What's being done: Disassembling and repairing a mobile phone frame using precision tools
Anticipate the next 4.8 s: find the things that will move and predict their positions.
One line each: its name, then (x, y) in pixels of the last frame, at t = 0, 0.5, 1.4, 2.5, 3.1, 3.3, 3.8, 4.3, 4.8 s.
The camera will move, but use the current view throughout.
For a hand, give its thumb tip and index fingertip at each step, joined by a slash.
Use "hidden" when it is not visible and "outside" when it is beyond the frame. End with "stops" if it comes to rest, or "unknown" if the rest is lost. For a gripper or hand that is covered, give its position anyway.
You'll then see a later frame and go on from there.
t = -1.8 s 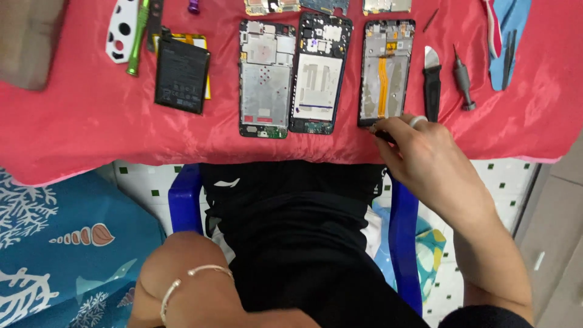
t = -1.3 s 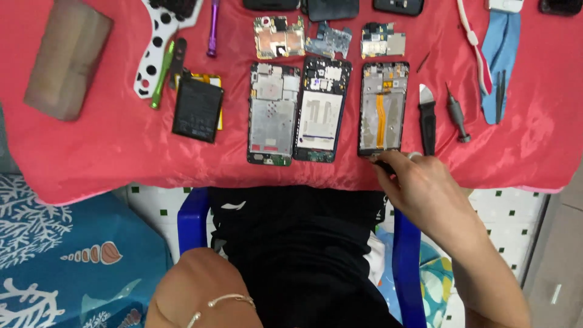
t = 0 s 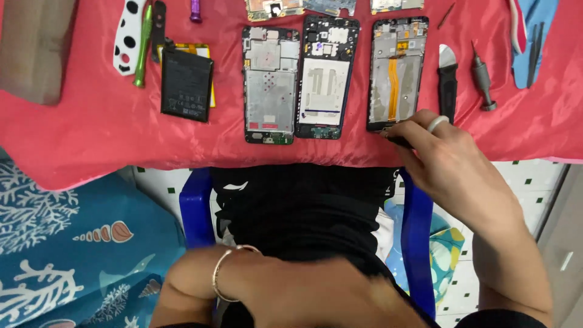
black precision screwdriver: (401, 141) (401, 139) (392, 142) (404, 155) (410, 158) (411, 159) (414, 161) stops
left hand: outside/(433, 307) (338, 283)/(392, 268) (388, 236)/(397, 225) (359, 199)/(362, 188) (368, 198)/(367, 188) (368, 194)/(367, 184) (369, 186)/(369, 180) (370, 178)/(369, 174) (374, 158)/(372, 151)
right hand: (398, 150)/(388, 131) (387, 142)/(391, 128) (396, 148)/(388, 133) (403, 158)/(394, 148) (404, 162)/(402, 157) (400, 160)/(413, 162) (413, 165)/(399, 155) stops

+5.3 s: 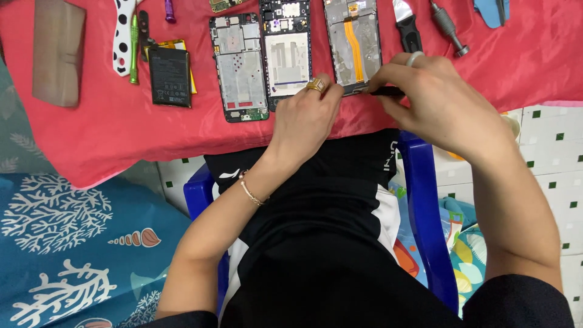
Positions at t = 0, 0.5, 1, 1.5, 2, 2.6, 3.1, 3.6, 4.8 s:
black precision screwdriver: (388, 91) (401, 97) (393, 99) (377, 95) (363, 95) (343, 92) (345, 92) (349, 92) (350, 91)
left hand: (333, 94)/(329, 97) (329, 96)/(333, 98) (337, 92)/(327, 91) (335, 96)/(326, 93) (333, 97)/(324, 94) (333, 121)/(329, 107) (334, 123)/(337, 97) (331, 123)/(338, 99) (334, 124)/(342, 97)
right hand: (382, 99)/(372, 87) (389, 106)/(384, 91) (381, 105)/(375, 91) (365, 102)/(359, 89) (361, 102)/(352, 89) (361, 89)/(365, 97) (352, 89)/(361, 96) (357, 90)/(367, 96) (361, 88)/(370, 97)

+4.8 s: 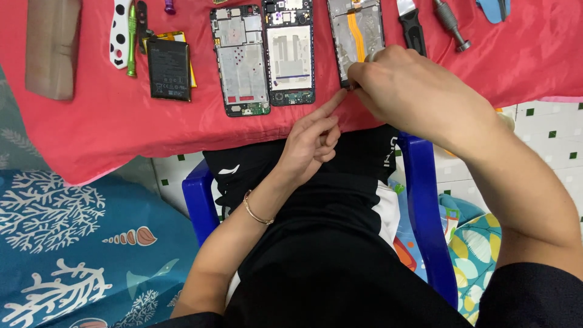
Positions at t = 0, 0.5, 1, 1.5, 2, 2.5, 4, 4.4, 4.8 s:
black precision screwdriver: (353, 85) (353, 84) (349, 83) (354, 70) (352, 60) (342, 60) (315, 98) (309, 100) (316, 100)
black-handled pry knife: (411, 26) (411, 26) (411, 26) (411, 29) (411, 33) (416, 55) (367, 110) (374, 107) (378, 105)
left hand: (336, 119)/(344, 91) (334, 126)/(349, 113) (329, 111)/(338, 101) (357, 82)/(355, 76) (361, 79)/(342, 74) (352, 71)/(330, 82) (339, 92)/(320, 93) (336, 91)/(318, 94) (335, 102)/(336, 90)
right hand: (365, 82)/(374, 91) (364, 83)/(371, 90) (355, 83)/(369, 90) (358, 44)/(347, 16) (417, 52)/(428, 39) (428, 78)/(432, 59) (378, 125)/(372, 98) (385, 122)/(377, 94) (387, 120)/(380, 94)

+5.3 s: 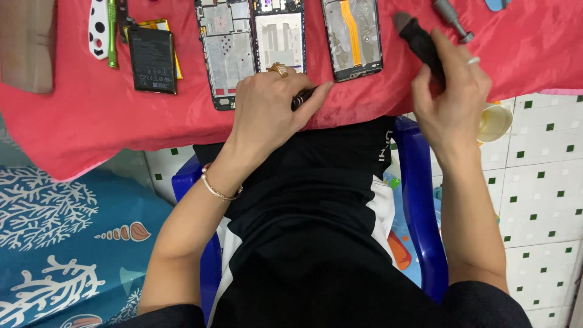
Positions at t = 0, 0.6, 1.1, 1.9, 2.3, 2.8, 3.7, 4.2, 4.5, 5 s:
black precision screwdriver: (302, 97) (304, 96) (307, 100) (301, 76) (295, 76) (311, 67) (329, 35) (335, 48) stops
phone frame with orange flex cable: (351, 26) (345, 23) (342, 18) outside outside (372, 23) outside outside outside outside
left hand: (329, 84)/(309, 93) (325, 89)/(324, 85) (322, 95)/(321, 84) (308, 69)/(313, 73) (295, 63)/(302, 82) (310, 71)/(301, 71) (351, 52)/(340, 31) (350, 39)/(349, 25) (351, 41)/(350, 34) (350, 41)/(346, 40)
right hand: (430, 67)/(433, 33) (367, 36)/(379, 34) (365, 34)/(375, 44) (396, 42)/(403, 44) (395, 37)/(402, 35) (387, 42)/(386, 43) (412, 23)/(423, 14) (412, 27)/(421, 31) (416, 28)/(427, 32) (421, 32)/(433, 33)

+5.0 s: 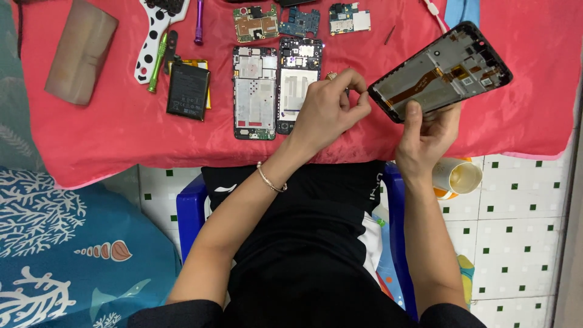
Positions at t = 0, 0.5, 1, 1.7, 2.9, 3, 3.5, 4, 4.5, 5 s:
black precision screwdriver: (346, 98) (346, 98) (346, 98) (346, 98) (353, 121) (357, 130) (393, 124) (385, 121) (377, 119) (363, 110)
phone frame with orange flex cable: (440, 74) (442, 66) (402, 76) (385, 81) (352, 71) stops
left hand: (365, 98)/(362, 97) (364, 92)/(362, 90) outside outside (362, 115)/(361, 122) (364, 123)/(362, 125) (345, 130)/(340, 111) (350, 122)/(345, 97) (346, 125)/(343, 101) (344, 129)/(340, 103)
right hand: (418, 99)/(427, 101) (423, 97)/(429, 103) (409, 92)/(418, 103) (402, 86)/(399, 86) (353, 141)/(358, 111) (364, 139)/(362, 119) (387, 121)/(386, 112) (377, 118)/(379, 108) (370, 116)/(373, 105) (372, 111)/(363, 105)

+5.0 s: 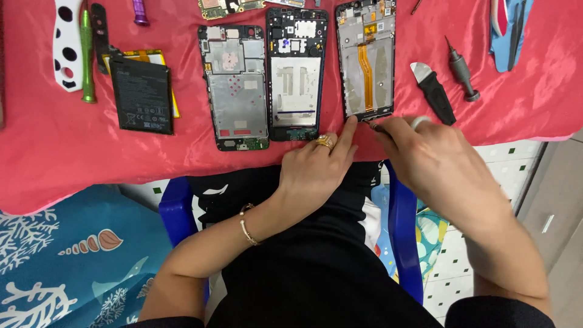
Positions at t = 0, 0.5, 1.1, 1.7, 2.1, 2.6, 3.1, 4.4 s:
left hand: (354, 144)/(353, 116) (353, 146)/(352, 119) (354, 148)/(354, 121) (357, 148)/(357, 121) (356, 148)/(357, 122) (357, 146)/(358, 121) (358, 148)/(358, 121) (351, 152)/(349, 144)
right hand: (396, 139)/(385, 128) (378, 149)/(387, 130) (384, 145)/(393, 134) (387, 145)/(403, 135) (398, 147)/(389, 128) (388, 149)/(394, 131) (388, 151)/(397, 132) (395, 179)/(374, 156)

